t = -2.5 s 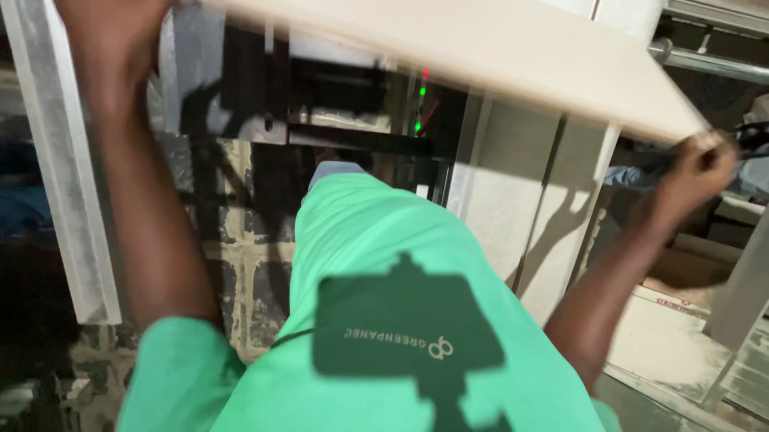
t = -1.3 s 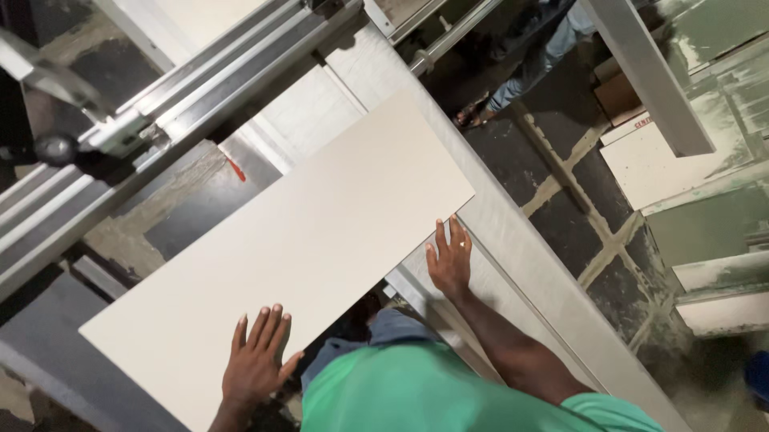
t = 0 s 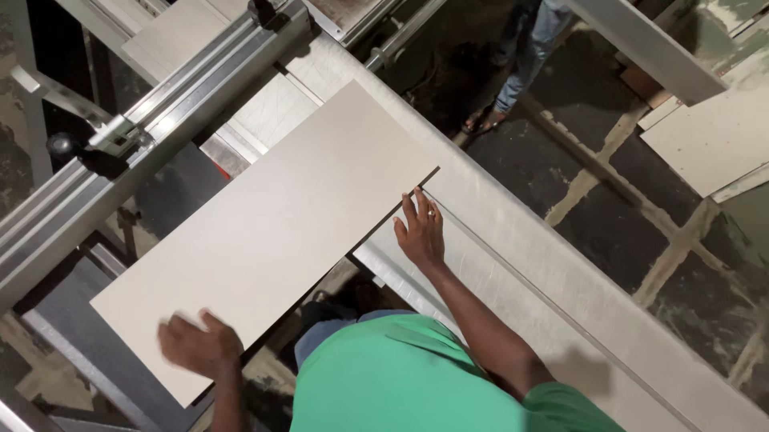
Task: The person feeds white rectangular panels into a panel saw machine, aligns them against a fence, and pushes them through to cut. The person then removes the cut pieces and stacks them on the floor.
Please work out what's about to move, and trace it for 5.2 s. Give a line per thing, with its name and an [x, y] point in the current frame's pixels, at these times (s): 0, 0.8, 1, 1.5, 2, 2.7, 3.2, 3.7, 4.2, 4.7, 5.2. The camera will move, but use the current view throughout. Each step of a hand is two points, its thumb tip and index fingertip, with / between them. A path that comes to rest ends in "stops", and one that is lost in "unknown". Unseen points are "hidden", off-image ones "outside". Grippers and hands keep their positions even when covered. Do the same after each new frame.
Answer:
white rectangular plywood panel: [272, 240] [267, 246] [271, 255] [276, 251] [279, 248] [222, 199] [224, 179] [218, 174] [218, 184] [209, 182] [213, 174]
left hand: [205, 318]/[180, 322] [168, 347]/[145, 369] [186, 340]/[158, 351] [295, 309]/[286, 276] [261, 319]/[268, 273] [182, 219]/[180, 196] [178, 196]/[171, 170] [187, 184]/[124, 103] [185, 204]/[184, 188] [183, 199]/[178, 184] [175, 185]/[161, 174]
right hand: [396, 223]/[406, 198] [409, 175]/[419, 158] [414, 204]/[421, 188] [336, 304]/[312, 283] [309, 276]/[292, 268] [222, 183]/[201, 175] [214, 170]/[183, 161] [212, 167]/[183, 140] [214, 169]/[187, 134] [206, 172]/[203, 149] [206, 156]/[196, 137]

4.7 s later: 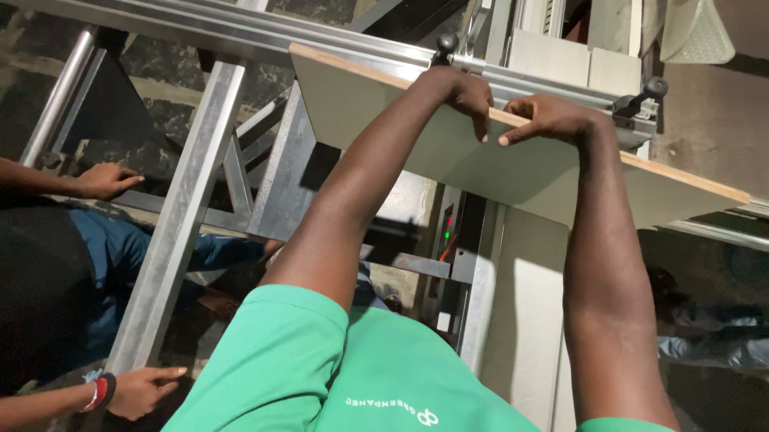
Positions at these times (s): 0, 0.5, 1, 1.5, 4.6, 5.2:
left hand: [478, 142]/[479, 129] [481, 129]/[479, 113] [483, 125]/[490, 110] [481, 142]/[481, 120] unknown
right hand: [503, 145]/[509, 129] [510, 136]/[512, 118] [516, 132]/[507, 97] [508, 146]/[499, 108] unknown

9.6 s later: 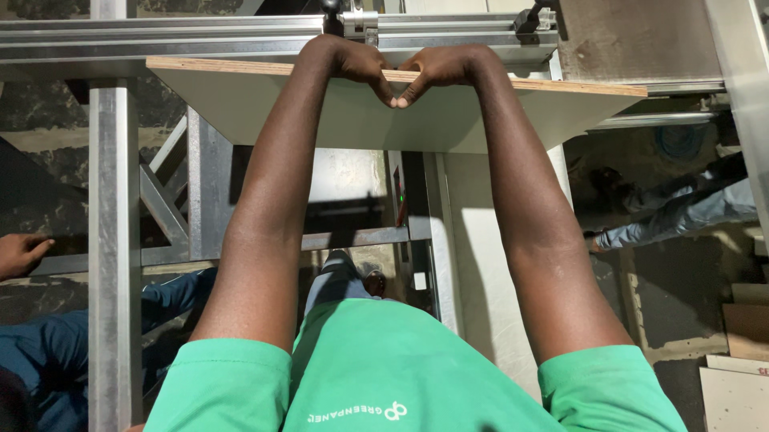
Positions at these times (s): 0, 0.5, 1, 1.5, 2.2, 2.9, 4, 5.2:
left hand: [391, 108]/[381, 91] [392, 108]/[384, 90] [390, 108]/[382, 94] [391, 110]/[378, 97] [392, 110]/[388, 76] [391, 110]/[392, 75] [388, 105]/[386, 72] [401, 109]/[397, 78]
right hand: [402, 110]/[404, 87] [402, 111]/[404, 85] [402, 111]/[401, 89] [403, 109]/[402, 86] [400, 74]/[394, 66] [397, 72]/[399, 71] [395, 68]/[404, 63] [410, 97]/[415, 72]

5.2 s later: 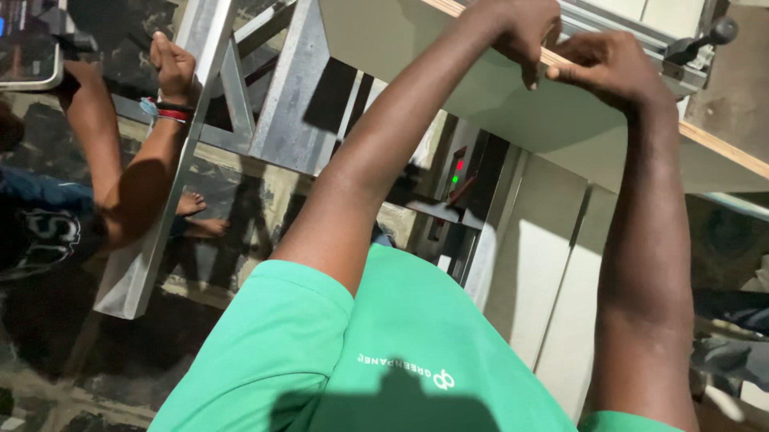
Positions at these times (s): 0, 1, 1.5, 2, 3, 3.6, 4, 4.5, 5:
white rectangular plywood panel: [529, 96] [512, 95] [533, 102] [523, 106] [493, 91] [496, 87] stops
left hand: [528, 87]/[537, 53] [541, 101]/[551, 69] [536, 79]/[553, 56] [437, 102]/[437, 91] [463, 76]/[455, 65] [481, 88]/[475, 62] [495, 101]/[493, 69] [496, 104]/[488, 77] [474, 88]/[466, 61]
right hand: [548, 79]/[559, 54] [555, 108]/[569, 102] [549, 118]/[566, 91] [536, 124]/[562, 116] [518, 147]/[551, 129] [517, 145]/[560, 133] [520, 145]/[561, 134] [519, 146]/[554, 132] [517, 144]/[560, 134]

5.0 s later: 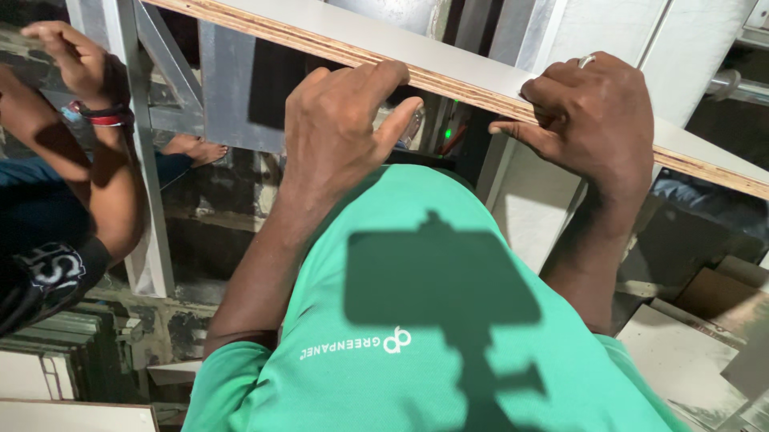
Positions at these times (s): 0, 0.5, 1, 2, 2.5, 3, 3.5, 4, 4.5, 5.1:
white rectangular plywood panel: [454, 72] [454, 73] [452, 74] [453, 77] [450, 78] [454, 71] [501, 77] [459, 106] [502, 99] [500, 71]
left hand: [417, 102]/[398, 73] [451, 121]/[434, 92] [461, 135]/[452, 101] [445, 128]/[424, 93] [463, 142]/[451, 102] [401, 86]/[374, 48] [394, 63]/[364, 20] [338, 116]/[363, 83] [388, 165]/[410, 120] [317, 73]/[285, 54]
right hand: [493, 136]/[549, 118] [493, 136]/[546, 116] [494, 138]/[543, 116] [498, 137]/[543, 111] [495, 137]/[537, 112] [500, 139]/[541, 108] [504, 119]/[556, 84] [491, 160]/[509, 139] [469, 178]/[485, 135] [441, 165]/[461, 115]

